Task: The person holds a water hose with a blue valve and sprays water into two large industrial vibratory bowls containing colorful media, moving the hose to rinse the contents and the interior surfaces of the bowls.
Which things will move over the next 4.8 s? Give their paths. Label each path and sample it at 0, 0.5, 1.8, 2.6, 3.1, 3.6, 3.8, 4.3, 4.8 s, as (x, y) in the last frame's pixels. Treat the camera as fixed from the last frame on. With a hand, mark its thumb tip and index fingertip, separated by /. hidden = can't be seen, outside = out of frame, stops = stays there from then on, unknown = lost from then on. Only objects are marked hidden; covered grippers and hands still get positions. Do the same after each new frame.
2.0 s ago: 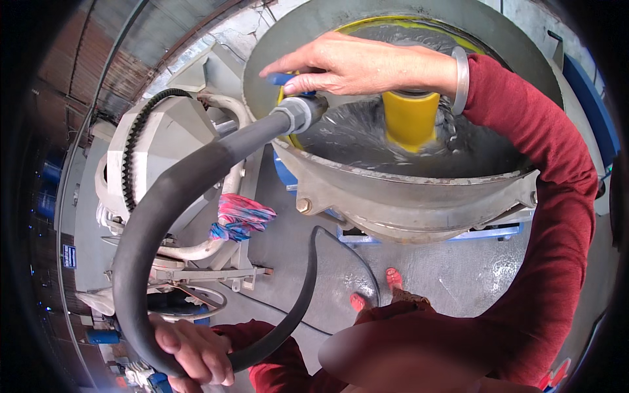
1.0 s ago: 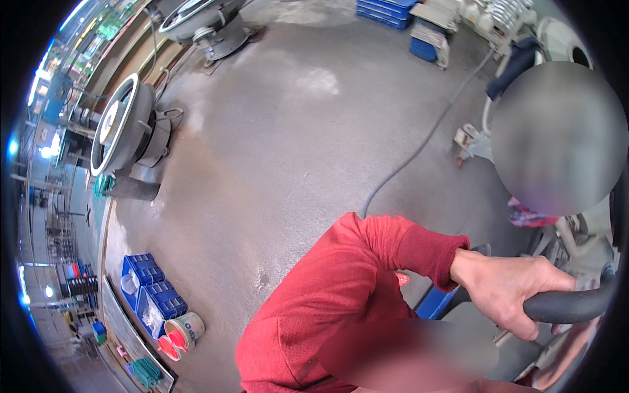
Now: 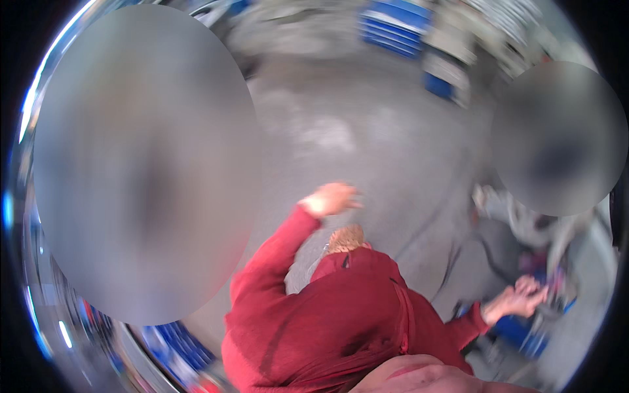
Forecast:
dark gray water hose with blue valve: (526, 282) (317, 348) (185, 118) (202, 144) (224, 116) (240, 108) (239, 104) (236, 75) (242, 19)
left hand: (360, 213)/(359, 199) (439, 160)/(448, 166) (192, 117)/(193, 121) (205, 137)/(210, 138) (224, 101)/(230, 99) (237, 90)/(243, 88) (238, 86)/(244, 86) (238, 61)/(239, 68) (245, 9)/(243, 14)
right hand: (548, 291)/(537, 295) (261, 387)/(278, 378) (230, 82)/(228, 85) (187, 113)/(184, 117) (199, 130)/(190, 130) (199, 132)/(198, 136) (198, 132)/(198, 137) (221, 88)/(229, 91) (238, 24)/(235, 25)

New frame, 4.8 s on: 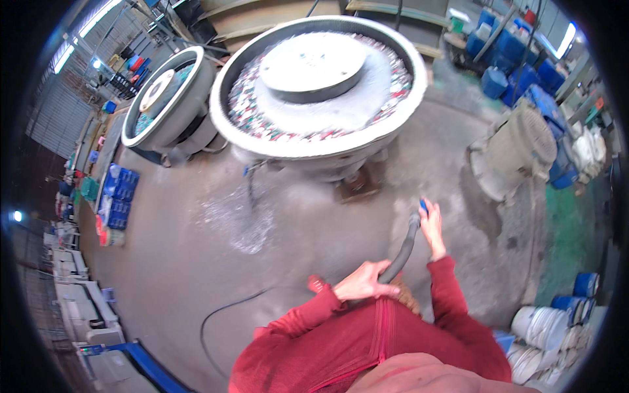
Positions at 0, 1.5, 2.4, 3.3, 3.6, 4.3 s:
dark gray water hose with blue valve: (407, 247) (463, 36) (424, 10) (419, 8) (427, 18) (453, 50)
left hand: (397, 291)/(398, 271) (498, 52)/(490, 49) (453, 18)/(447, 18) (440, 15)/(437, 15) (444, 22)/(442, 22) (464, 43)/(464, 44)
right hand: (422, 209)/(423, 197) (433, 21)/(434, 24) (399, 1)/(393, 3) (399, 0)/(391, 2) (408, 12)/(401, 14) (439, 55)/(435, 60)

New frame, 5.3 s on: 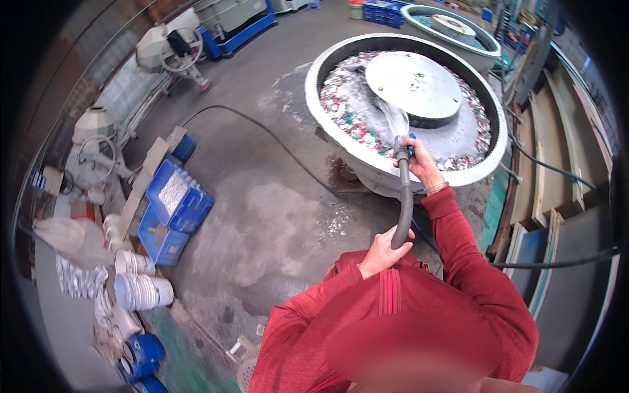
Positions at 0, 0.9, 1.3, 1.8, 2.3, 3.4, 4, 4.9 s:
dark gray water hose with blue valve: (405, 184) (466, 203) (419, 189) (423, 186) (448, 200) (453, 199) (409, 187) (420, 204)
left hand: (411, 244)/(409, 235) (472, 251)/(470, 239) (445, 241)/(441, 235) (426, 243)/(424, 234) (429, 253)/(433, 240) (459, 237)/(458, 228) (419, 243)/(416, 233) (411, 252)/(413, 237)
right hand: (403, 141)/(401, 140) (462, 166)/(455, 168) (400, 145)/(395, 145) (421, 144)/(416, 146) (463, 159)/(458, 154) (449, 159)/(445, 161) (402, 142)/(398, 142) (427, 164)/(423, 164)

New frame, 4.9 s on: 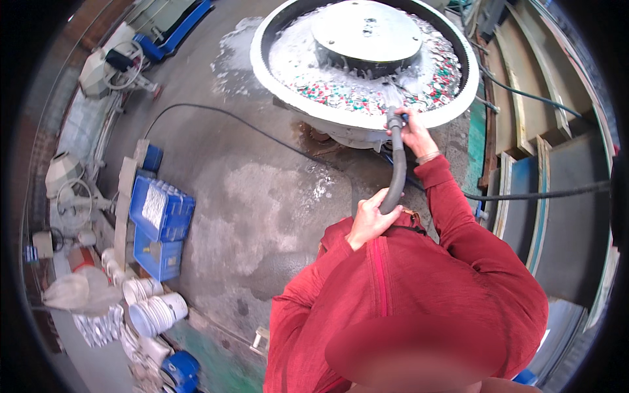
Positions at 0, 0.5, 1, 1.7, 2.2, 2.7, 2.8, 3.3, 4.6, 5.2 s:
dark gray water hose with blue valve: (399, 154) (411, 150) (428, 138) (391, 129) (317, 131) (308, 138) (304, 137) (328, 140) (455, 151) (468, 157)
left hand: (401, 208)/(399, 192) (408, 204)/(408, 190) (442, 185)/(439, 172) (422, 180)/(415, 171) (333, 189)/(329, 176) (308, 200)/(307, 187) (305, 198)/(302, 186) (324, 194)/(323, 182) (454, 201)/(452, 189) (465, 211)/(463, 201)
right hand: (398, 110)/(394, 111) (415, 107)/(410, 108) (419, 97)/(413, 100) (364, 90)/(359, 92) (306, 81)/(306, 82) (307, 94)/(309, 99) (303, 91)/(305, 96) (331, 95)/(333, 100) (454, 115)/(448, 115) (471, 116)/(466, 117)

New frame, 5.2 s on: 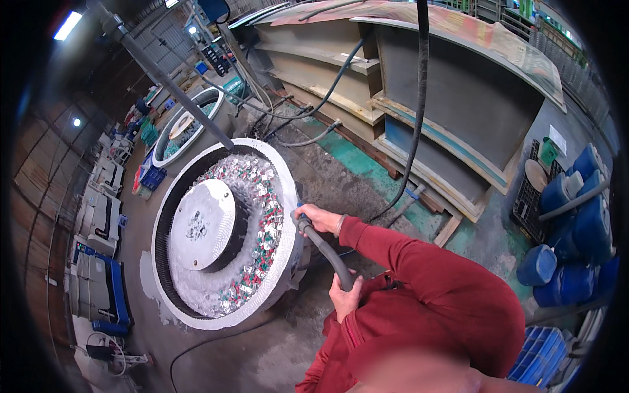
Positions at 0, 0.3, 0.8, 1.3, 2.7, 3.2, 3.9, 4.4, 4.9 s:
dark gray water hose with blue valve: (322, 245) (317, 244) (303, 261) (262, 319) (250, 350) (225, 367) (254, 361) (268, 384) (264, 375)
left hand: (362, 279)/(354, 275) (369, 281)/(360, 276) (352, 293)/(345, 289) (297, 340)/(290, 338) (276, 382)/(269, 380) (260, 380)/(254, 378) (287, 365)/(287, 367) (296, 379)/(299, 380) (297, 371)/(301, 374)
right hand: (294, 214)/(294, 217) (287, 213)/(284, 215) (267, 235)/(267, 238) (236, 298)/(240, 295) (224, 317)/(227, 308) (336, 303)/(336, 300) (377, 280)/(376, 282) (389, 273)/(388, 273) (391, 274)/(392, 273)

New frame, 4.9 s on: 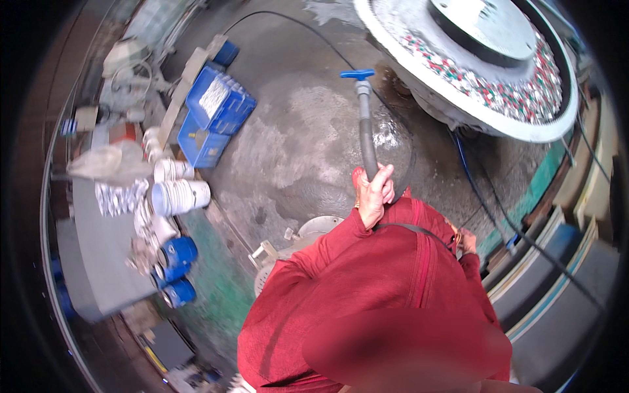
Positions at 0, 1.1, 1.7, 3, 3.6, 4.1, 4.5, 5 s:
dark gray water hose with blue valve: (366, 123) (250, 116) (275, 115) (261, 103) (259, 107) (264, 102) (270, 109) (321, 113)
left hand: (388, 167)/(383, 171) (272, 139)/(271, 143) (286, 148)/(283, 150) (277, 128)/(274, 136) (275, 134)/(272, 140) (278, 138)/(272, 139) (288, 139)/(279, 143) (344, 151)/(333, 154)
right hand: (461, 229)/(460, 229) (413, 186)/(411, 183) (400, 220)/(400, 219) (404, 207)/(406, 204) (400, 201)/(401, 199) (392, 219)/(392, 217) (400, 211)/(400, 210) (440, 217)/(439, 214)

